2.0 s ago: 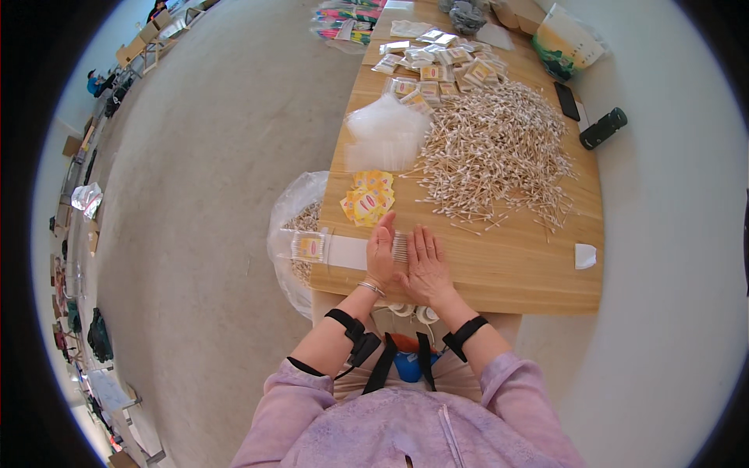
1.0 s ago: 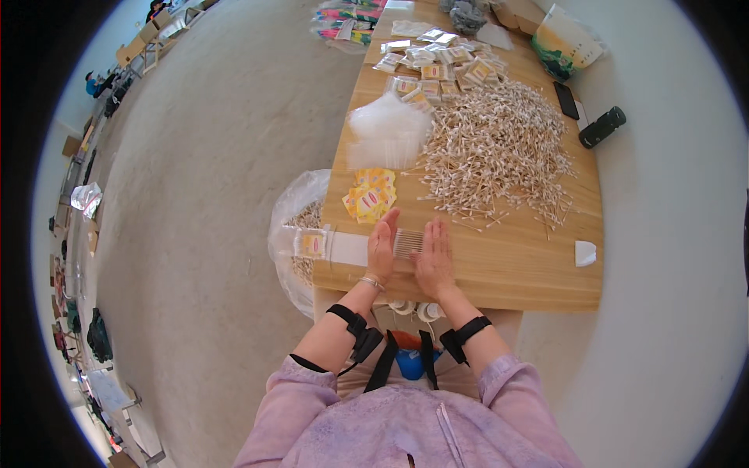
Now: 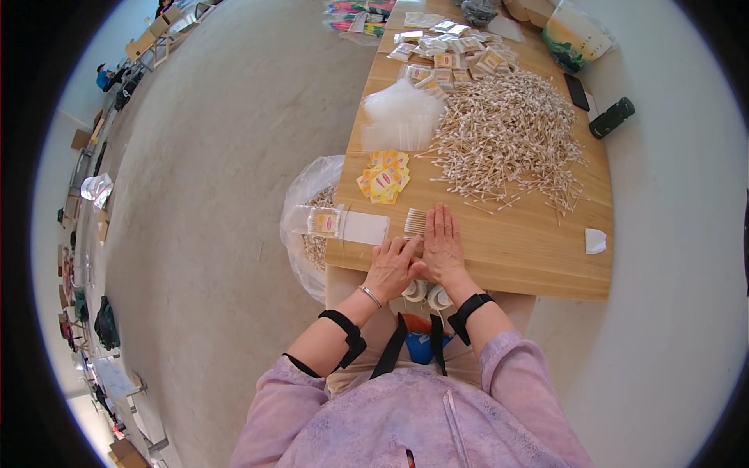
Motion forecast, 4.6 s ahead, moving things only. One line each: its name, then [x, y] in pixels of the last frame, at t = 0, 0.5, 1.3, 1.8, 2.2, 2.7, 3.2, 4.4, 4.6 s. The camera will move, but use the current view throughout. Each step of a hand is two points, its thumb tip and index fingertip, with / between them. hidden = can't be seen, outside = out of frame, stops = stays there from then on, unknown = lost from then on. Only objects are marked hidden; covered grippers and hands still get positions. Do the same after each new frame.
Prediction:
row of cotton swabs: [418, 227] [419, 226] [419, 224] [421, 222] [418, 224] [419, 231] [415, 230] [368, 230] [369, 231]
left hand: [422, 266]/[417, 235] [427, 261]/[415, 229] [431, 255]/[419, 221] [432, 249]/[420, 217] [413, 243]/[417, 212] [414, 244]/[415, 212] [402, 217]/[403, 201] [350, 212]/[359, 201] unknown
right hand: [412, 253]/[433, 211] [413, 252]/[434, 209] [419, 249]/[435, 210] [417, 248]/[435, 210] [411, 253]/[433, 210] [411, 258]/[431, 216] [405, 257]/[430, 220] [360, 253]/[380, 218] [361, 255]/[380, 220]

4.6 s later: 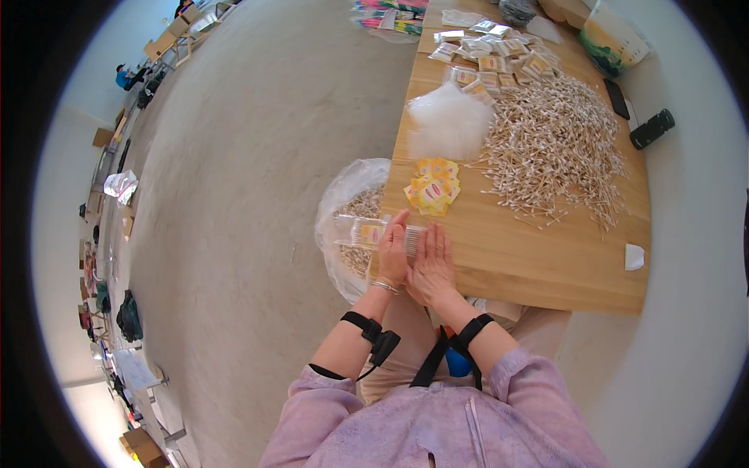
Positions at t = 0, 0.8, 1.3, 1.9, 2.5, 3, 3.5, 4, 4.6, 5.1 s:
row of cotton swabs: [414, 241] [399, 238] [389, 236] [377, 234] hidden hidden hidden hidden hidden hidden

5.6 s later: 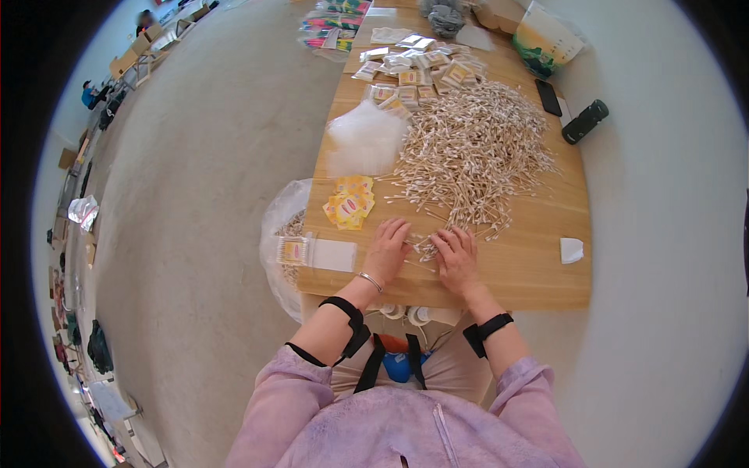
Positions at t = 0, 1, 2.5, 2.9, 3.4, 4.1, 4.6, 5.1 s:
row of cotton swabs: [426, 247] [411, 254] [417, 250] [412, 252] [399, 247] [391, 250] stops
left hand: [407, 245]/[407, 225] [399, 258]/[402, 250] [404, 257]/[407, 239] [401, 255]/[404, 242] [382, 249]/[383, 224] [377, 245]/[380, 224] [371, 236]/[370, 220] [365, 234]/[368, 220]
right hand: [441, 254]/[437, 236] [435, 242]/[432, 236] [445, 243]/[437, 231] [442, 229]/[442, 227] [408, 251]/[423, 225] [390, 271]/[399, 233] [415, 250]/[439, 220] [422, 240]/[433, 221]

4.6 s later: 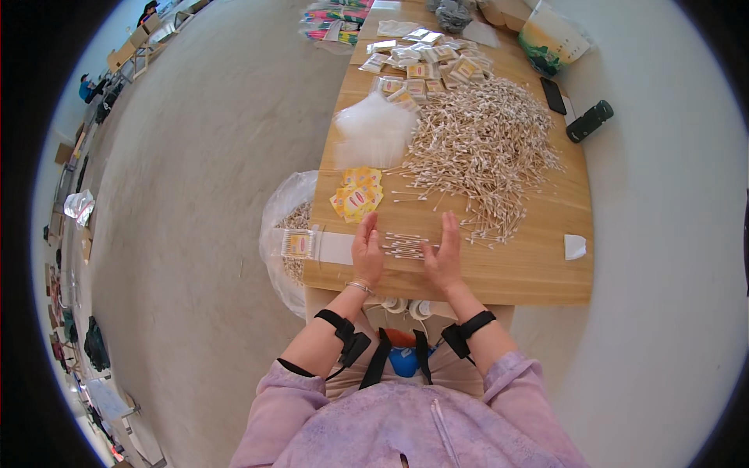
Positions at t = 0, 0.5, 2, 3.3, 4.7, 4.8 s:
left hand: [376, 230]/[375, 213] [370, 228]/[373, 214] [369, 227]/[380, 213] [402, 286]/[397, 254] [406, 277]/[394, 241] [406, 277]/[394, 242]
right hand: [421, 244]/[445, 214] [428, 234]/[439, 215] [413, 245]/[430, 220] [394, 268]/[408, 231] unknown

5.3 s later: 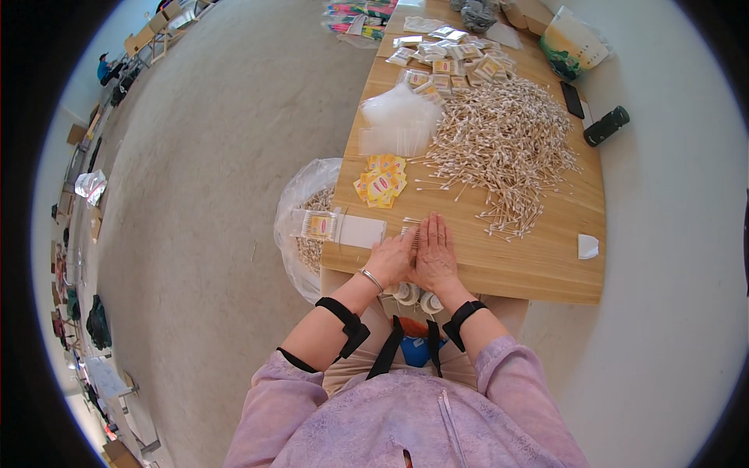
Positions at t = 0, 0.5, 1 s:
left hand: [414, 257]/[412, 224] [411, 247]/[411, 221] [414, 197]/[413, 194]
right hand: [409, 257]/[427, 220] [400, 261]/[426, 220] [391, 267]/[424, 222]

